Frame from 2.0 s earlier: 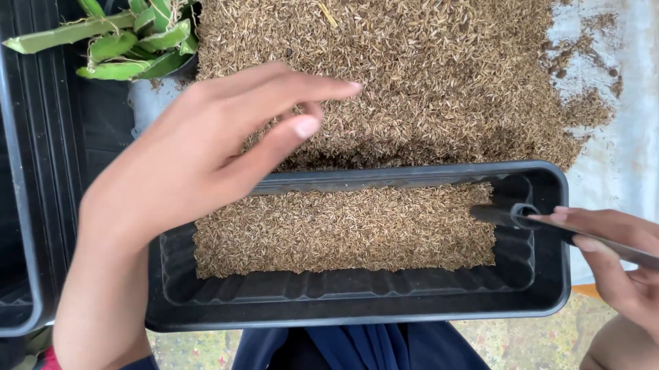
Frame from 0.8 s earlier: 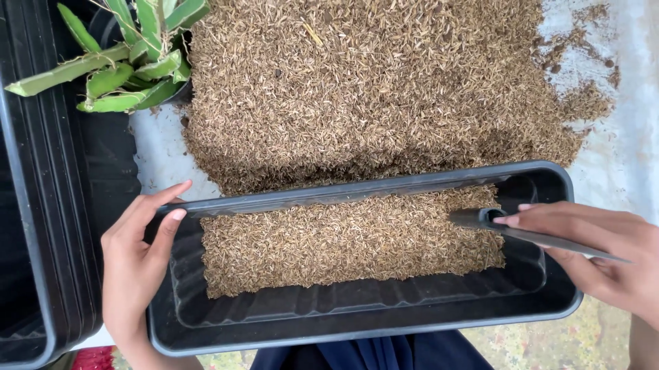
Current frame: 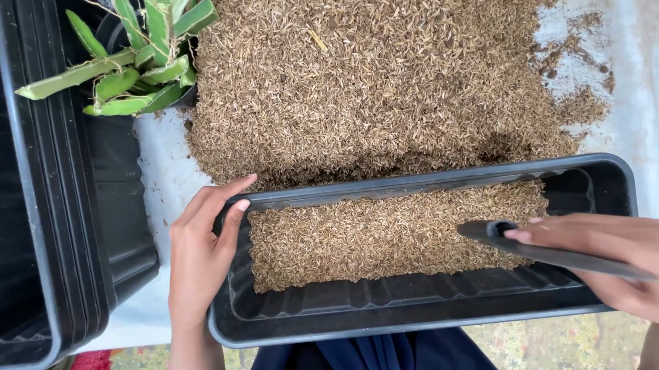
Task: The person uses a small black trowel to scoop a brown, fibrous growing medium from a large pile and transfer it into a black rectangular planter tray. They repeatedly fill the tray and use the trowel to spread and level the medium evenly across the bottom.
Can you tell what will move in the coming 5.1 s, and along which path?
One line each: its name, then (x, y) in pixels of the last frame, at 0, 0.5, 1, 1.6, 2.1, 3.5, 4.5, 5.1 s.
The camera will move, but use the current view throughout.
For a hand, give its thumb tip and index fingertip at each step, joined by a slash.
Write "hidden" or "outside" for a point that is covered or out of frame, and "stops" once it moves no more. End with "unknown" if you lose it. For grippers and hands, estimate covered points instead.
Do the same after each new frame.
small black trowel: (541, 250) (449, 234) (380, 247) (332, 240) (293, 243) (248, 297) (256, 271) (287, 279)
black rectangular planter tray: (417, 252) (419, 250) (418, 252) (412, 252) (404, 253) (390, 258) (387, 255) (393, 258)
left hand: (242, 201)/(253, 178) (243, 199)/(255, 178) (242, 194)/(254, 170) (237, 193)/(248, 168) (236, 195)/(247, 173) (223, 194)/(233, 168) (231, 199)/(244, 176) (295, 195)/(313, 182)
right hand: (562, 260)/(517, 234) (461, 247)/(438, 222) (400, 261)/(371, 230) (343, 257)/(318, 227) (302, 255)/(278, 233) (257, 283)/(232, 293) (270, 273)/(247, 260) (306, 261)/(274, 268)

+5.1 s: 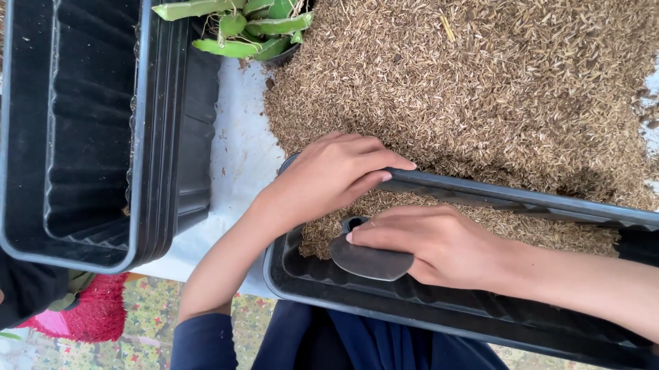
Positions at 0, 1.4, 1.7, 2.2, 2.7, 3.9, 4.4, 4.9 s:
small black trowel: (367, 253) (419, 259) (412, 256) (424, 240) (438, 272) (466, 254) (499, 247) (538, 268)
black rectangular planter tray: (474, 261) (474, 254) (478, 257) (481, 255) (485, 255) (493, 258) (498, 259) (501, 259)
left hand: (385, 175)/(409, 166) (470, 190)/(490, 191) (473, 189)/(493, 188) (472, 193)/(496, 188) (472, 194)/(505, 187) (474, 192)/(506, 186) stops
right hand: (391, 241)/(356, 239) (438, 260)/(405, 246) (419, 267)/(395, 236) (443, 238)/(414, 225) (455, 271)/(421, 259) (486, 257)/(450, 243) (524, 257)/(486, 232) (567, 282)/(528, 258)

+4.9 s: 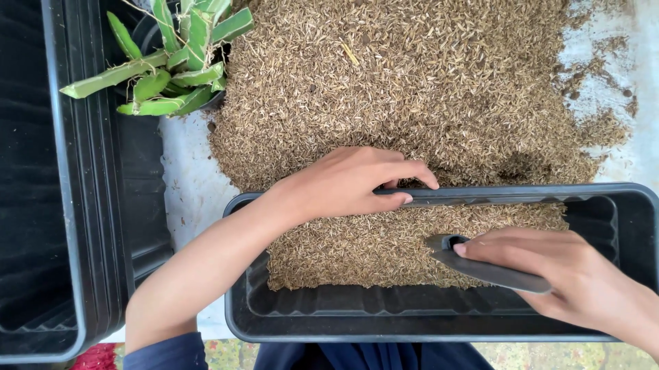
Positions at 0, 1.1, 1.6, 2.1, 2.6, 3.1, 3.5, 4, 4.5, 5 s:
small black trowel: (476, 264) (521, 257) (654, 147) (575, 126) (517, 87) (522, 91) (507, 82) (513, 81) (518, 63) (535, 53)
black rectangular planter tray: (441, 262) (444, 279) (438, 269) (436, 269) (441, 265) (443, 269) (445, 271) (445, 274) stops
left hand: (406, 199)/(435, 189) (310, 197)/(319, 160) (266, 205)/(269, 170) (250, 199)/(259, 172) (250, 196)/(259, 170) (250, 199)/(264, 176) (284, 217)/(308, 195) (286, 221)/(309, 197) (283, 218)/(304, 196) (263, 207)/(277, 184)
right hand: (501, 274)/(466, 256) (487, 271)/(451, 237) outside (594, 130)/(592, 133) (518, 74)/(521, 100) (524, 76)/(533, 100) (508, 72)/(520, 92) (520, 70)/(525, 92) (535, 55)/(538, 83) (558, 44)/(561, 77)

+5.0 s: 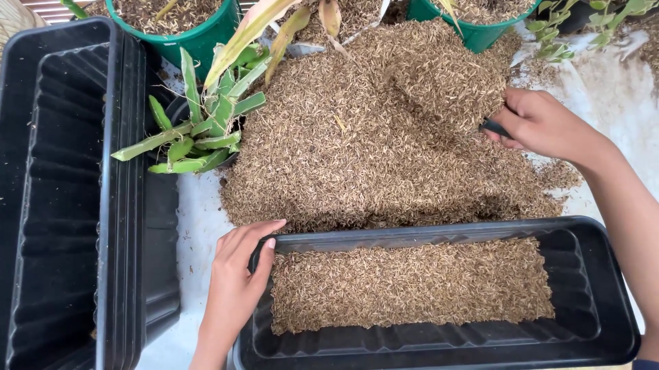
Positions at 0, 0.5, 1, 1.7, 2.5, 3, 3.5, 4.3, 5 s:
small black trowel: (480, 118) (473, 162) (385, 278) (378, 258) (505, 109) (462, 97) (451, 98) (461, 110) (478, 107)
black rectangular planter tray: (428, 298) (425, 299) (418, 297) (415, 299) (384, 303) (385, 296) stops
left hand: (271, 243)/(284, 224) (269, 242)/(278, 222) (252, 238)/(270, 220) (266, 247)/(283, 229) (271, 251)/(284, 230) (299, 244)/(317, 233) (298, 243)/(317, 230) (293, 245)/(314, 232) (290, 244)/(312, 234)
right hand: (494, 111)/(502, 134) (479, 165)/(521, 169) (404, 281)/(409, 272) (404, 267)/(412, 247) (514, 118)/(526, 118) (462, 109)/(471, 104) (453, 111)/(453, 119) (472, 106)/(485, 117) (490, 104)/(510, 108)

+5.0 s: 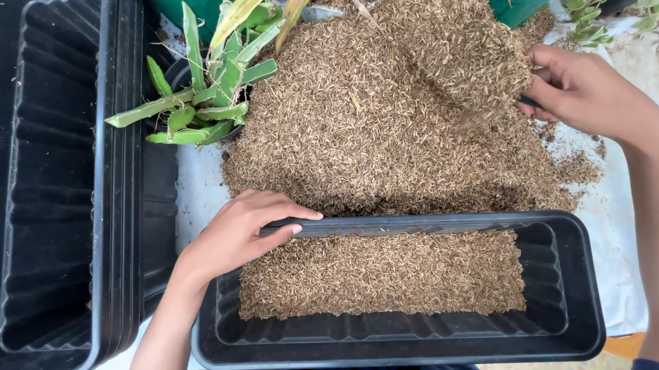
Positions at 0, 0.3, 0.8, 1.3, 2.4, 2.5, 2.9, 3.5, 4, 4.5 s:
small black trowel: (510, 90) (518, 115) (459, 247) (418, 249) hidden hidden (560, 172) (563, 113) (543, 41) (532, 130)
right hand: (523, 87)/(546, 93) (530, 110)/(543, 117) (483, 252)/(487, 244) (447, 265)/(465, 256) unknown

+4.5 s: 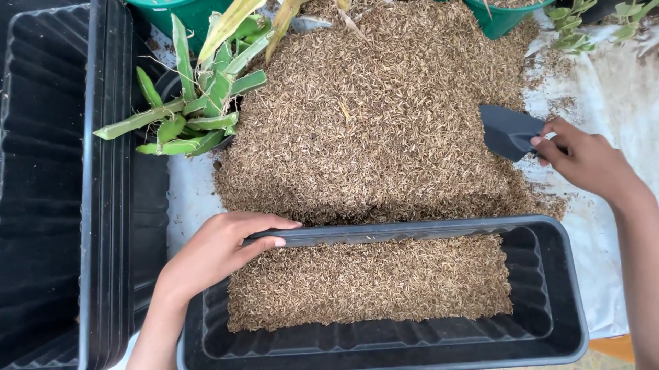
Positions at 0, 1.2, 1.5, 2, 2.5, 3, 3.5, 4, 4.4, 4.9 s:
small black trowel: (517, 136) (469, 109) (475, 119) (489, 105) (506, 105) (534, 150) (509, 271) (531, 269) (450, 260) (416, 263)
black rectangular planter tray: (381, 296) (386, 293) (385, 295) (384, 295) (384, 299) (382, 298) (383, 298) (383, 298) (396, 299) (411, 306)
left hand: (281, 245)/(299, 223) (282, 243)/(300, 224) (280, 244)/(299, 225) (280, 245)/(299, 225) (281, 246)/(299, 226) (281, 247)/(298, 227) (282, 247)/(300, 226) (239, 231)/(247, 213) (254, 242)/(262, 224) (320, 237)/(330, 224)
right hand: (536, 141)/(541, 147) (467, 112)/(472, 125) (479, 109)/(489, 124) (504, 96)/(520, 109) (520, 101)/(544, 110) (546, 154)/(542, 156) (545, 277)/(530, 248) (570, 290)/(568, 265) (480, 274)/(461, 258) (431, 267)/(413, 244)

